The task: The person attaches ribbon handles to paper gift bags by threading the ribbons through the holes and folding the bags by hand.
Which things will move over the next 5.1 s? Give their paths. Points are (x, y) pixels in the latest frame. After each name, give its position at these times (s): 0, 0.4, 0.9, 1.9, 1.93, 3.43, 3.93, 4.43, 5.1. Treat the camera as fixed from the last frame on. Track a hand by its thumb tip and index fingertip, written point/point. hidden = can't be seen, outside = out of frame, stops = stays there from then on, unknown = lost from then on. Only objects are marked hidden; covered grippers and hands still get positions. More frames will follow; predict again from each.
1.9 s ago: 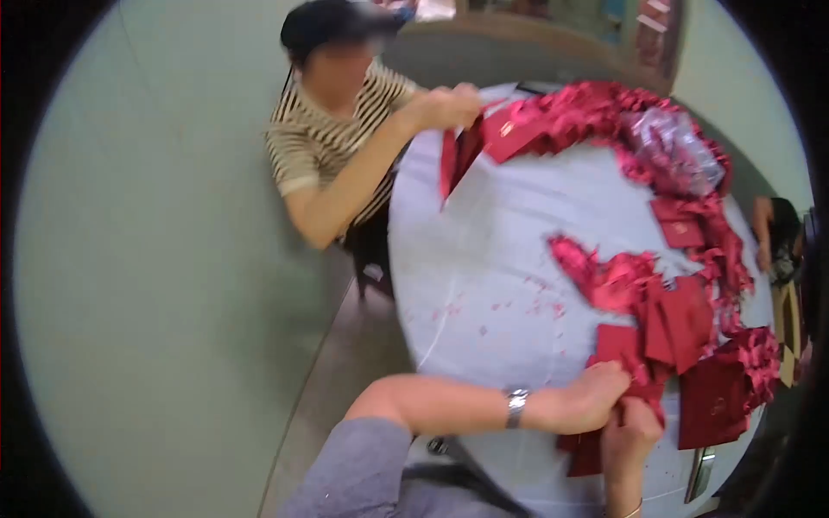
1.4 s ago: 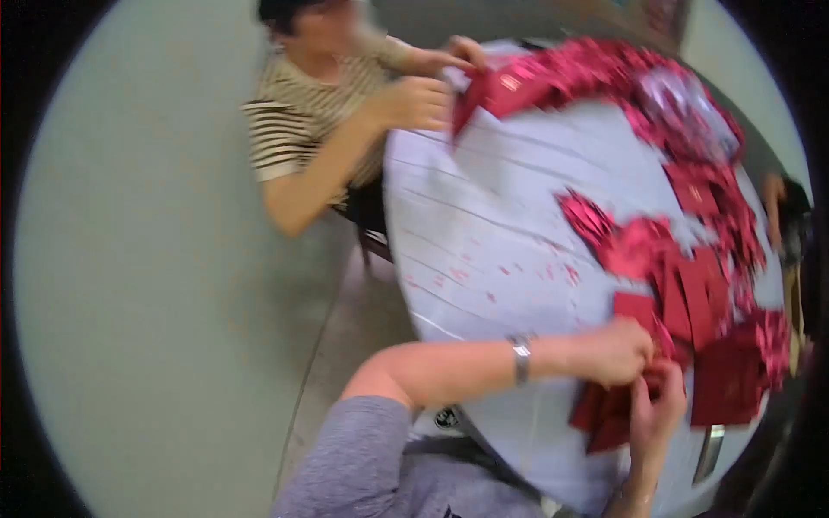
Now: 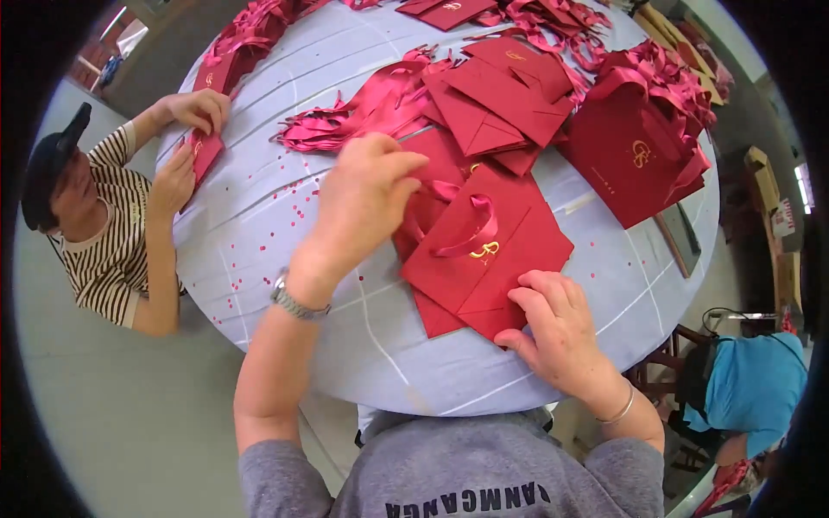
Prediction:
red paper gift bag with gold logo: (487, 254) (485, 254) (487, 249) (486, 253) (486, 254) (482, 252) (467, 263) (479, 270) (580, 119)
pink satin ribbon: (447, 201) (416, 210) (411, 203) (409, 204) (410, 204) (397, 210) (397, 210) (397, 210) outside
left hand: (408, 173)/(414, 159) (381, 172)/(379, 168) (371, 193)/(372, 168) (367, 173)/(376, 168) (367, 172)/(373, 166) (270, 176)/(253, 166) (301, 240)/(298, 219) (427, 277)/(407, 266) (313, 308)/(297, 284)
right hand: (502, 341)/(517, 295) (500, 343)/(517, 297) (503, 332)/(521, 287) (513, 327)/(520, 286) (512, 327)/(519, 287) (472, 315)/(452, 250) (469, 315)/(451, 246) (521, 250)/(527, 186) (618, 233)/(616, 208)

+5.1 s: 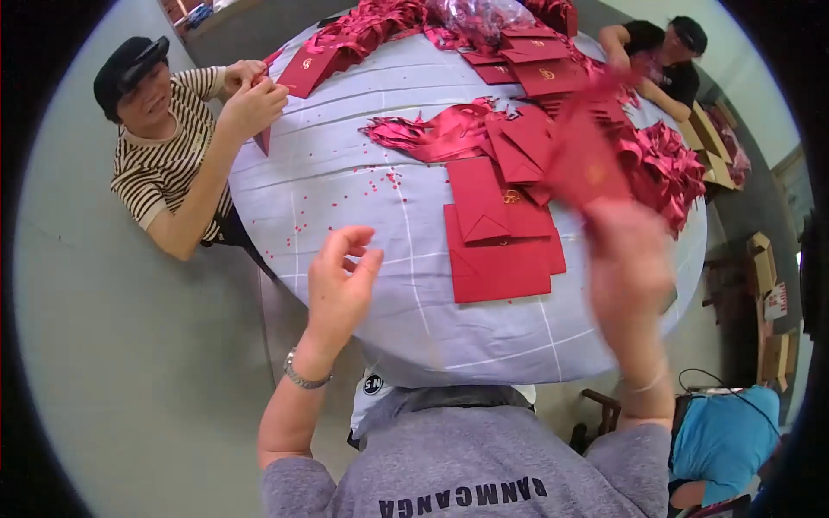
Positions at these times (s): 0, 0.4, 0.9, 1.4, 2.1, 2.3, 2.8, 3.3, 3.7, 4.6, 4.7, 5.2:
red paper gift bag with gold logo: (586, 162) (494, 261) (494, 261) (494, 261) (494, 261) (494, 261) (494, 261) (509, 264) (498, 276) (497, 269) stops
pink satin ribbon: (609, 84) (445, 201) stops
pink satin ribbon: hidden hidden (424, 128) (442, 111) (552, 154) (621, 154) (671, 218) (594, 294) (593, 288) (586, 279) (588, 278) (589, 265)
left hand: (379, 254)/(371, 234) (416, 255)/(411, 238) (423, 271)/(417, 251) (168, 174)/(167, 168) (216, 146)/(208, 146) (214, 125)/(209, 122) (333, 153)/(330, 133) (485, 235)/(469, 222) (492, 226)/(487, 218) (484, 237)/(483, 229) (484, 237)/(481, 229) (484, 228)/(486, 220)
right hand: (601, 231)/(598, 207) (475, 189)/(469, 168) (407, 118)/(408, 119) (416, 87)/(417, 90) (590, 117)/(586, 113) (668, 143)/(659, 126) (736, 166)/(735, 150) (512, 271)/(511, 264) (513, 270)/(512, 263) (514, 230)/(515, 225) (512, 231)/(513, 226) (506, 225)/(506, 220)

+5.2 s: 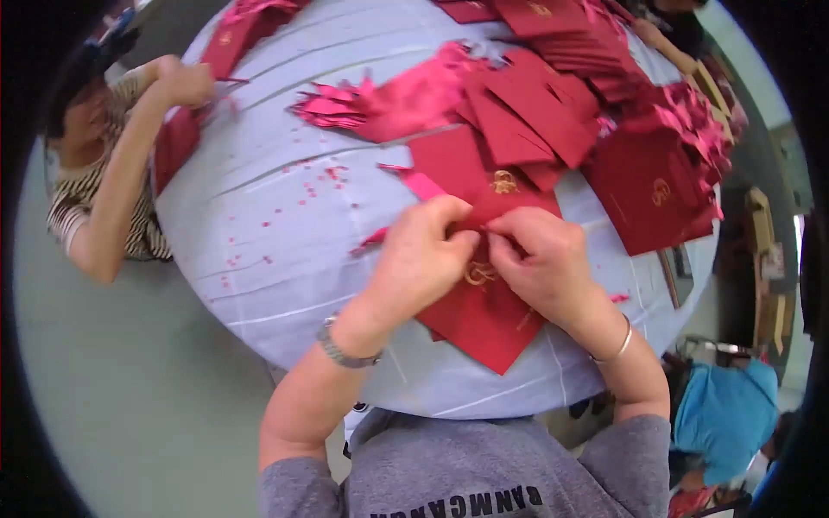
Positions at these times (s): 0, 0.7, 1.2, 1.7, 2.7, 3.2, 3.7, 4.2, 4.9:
red paper gift bag with gold logo: (490, 291) (506, 309) (491, 293) (493, 296) (508, 309) (521, 309) (517, 310) (516, 312) (500, 313)
pink satin ribbon: (614, 298) (615, 316) (613, 308) (615, 308) (613, 325) (594, 332) (577, 338) (575, 337) (550, 304)
left hand: (476, 238)/(477, 224) (497, 233)/(487, 229) (470, 243)/(474, 227) (472, 247)/(475, 231) (496, 248)/(498, 236) (502, 254)/(501, 250) (502, 254)/(501, 250) (494, 251)/(504, 245) (477, 256)/(480, 254)
right hand: (506, 236)/(505, 229) (521, 239)/(524, 239) (503, 239)/(505, 230) (497, 239)/(498, 231) (510, 247)/(508, 240) (520, 246)/(520, 245) (528, 246)/(528, 242) (522, 247)/(521, 218) (506, 271)/(502, 235)

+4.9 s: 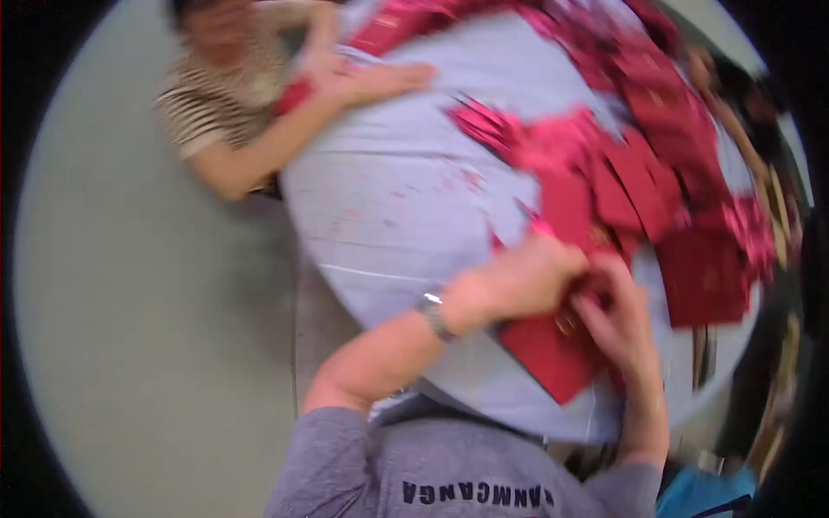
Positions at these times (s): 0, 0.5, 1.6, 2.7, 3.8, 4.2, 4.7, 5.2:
red paper gift bag with gold logo: (563, 334) (560, 336) (556, 327) (556, 327) (566, 304) (574, 319) stops
pink satin ribbon: (606, 337) (578, 300) (569, 284) (604, 327) (601, 260) (605, 274) (608, 272) (573, 266)
left hand: (562, 280)/(564, 280) (542, 268)/(548, 266) (476, 224)/(475, 222) (480, 226)/(482, 210) (546, 266)/(553, 249) (547, 280)/(561, 256) (551, 280)/(561, 259) (546, 269)/(563, 255)
right hand: (580, 299)/(588, 268) (574, 311)/(576, 278) (604, 323)/(598, 291) (649, 415)/(650, 394) (572, 287)/(572, 278) (570, 294)/(575, 292) (571, 295)/(578, 297) (575, 284)/(582, 282)

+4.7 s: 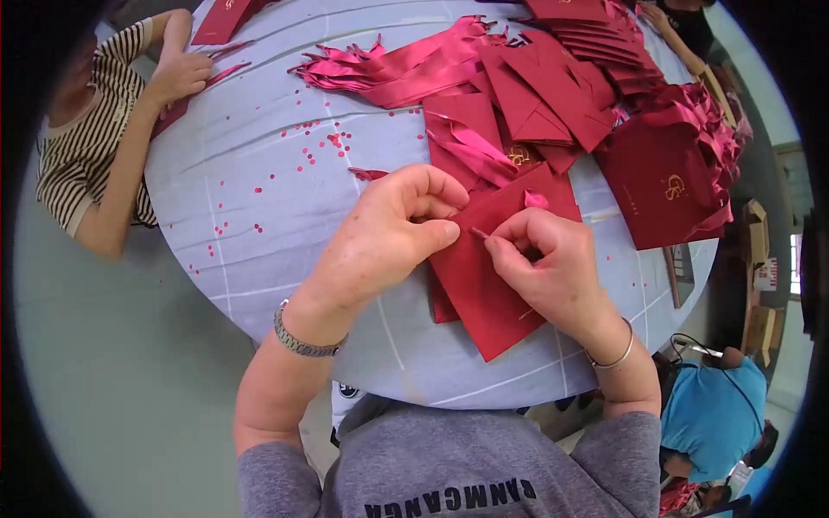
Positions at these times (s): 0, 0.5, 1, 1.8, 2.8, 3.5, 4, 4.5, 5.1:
red paper gift bag with gold logo: (505, 269) (503, 272) (511, 254) (510, 255) (511, 303) (508, 313) (500, 301) (551, 280) (664, 231)
pink satin ribbon: (464, 153) (464, 153) (464, 153) (464, 153) (464, 153) (496, 200) (510, 182) (618, 231) (691, 153)
pink satin ribbon: (534, 201) (484, 205) hidden hidden (487, 256) (513, 262) (438, 216) (579, 255) (705, 199)
left hand: (457, 234)/(464, 203) (448, 222)/(464, 198) (453, 209)/(462, 188) (458, 231)/(489, 213) (337, 214)/(352, 180) (514, 258)/(508, 251) (510, 251)/(500, 246) (587, 346)/(592, 309) (507, 215)/(516, 185)
right hand: (492, 242)/(502, 242) (493, 228)/(502, 221) (478, 199)/(486, 189) (516, 241)/(511, 226) (568, 201)/(556, 185) (505, 187)/(521, 189) (536, 165)/(547, 160) (650, 300)/(653, 282) (682, 254)/(702, 244)

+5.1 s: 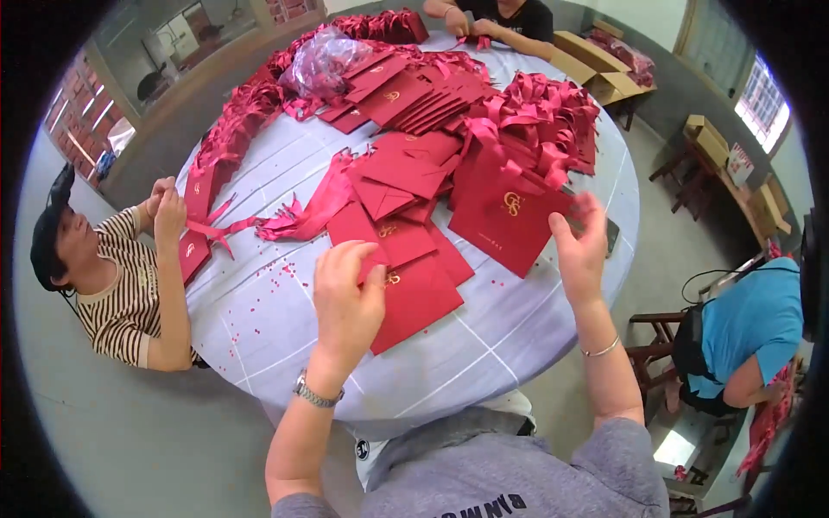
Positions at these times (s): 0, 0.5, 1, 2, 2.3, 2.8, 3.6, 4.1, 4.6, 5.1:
red paper gift bag with gold logo: (378, 237) (388, 237) (370, 266) (350, 261) (353, 263) (380, 264) (373, 280) stops
pink satin ribbon: hidden hidden hidden hidden hidden hidden (299, 204) (292, 196) (248, 209) (247, 279)
left hand: (377, 269)/(372, 249) (384, 289)/(371, 264) (321, 266)/(310, 253) (306, 263)/(312, 254) (312, 269)/(317, 256) (345, 272)/(325, 260) (245, 248)/(250, 244) (234, 292)/(237, 281) (159, 232)/(165, 217) (221, 263)/(232, 258)
right hand: (559, 215)/(581, 193) (427, 221)/(414, 192) (392, 276)/(373, 251) (401, 289)/(388, 268) (405, 293)/(389, 271) (355, 193)/(336, 178) (303, 205)/(301, 203) (290, 198)/(291, 198) (247, 215)/(250, 222) (260, 275)/(263, 277)

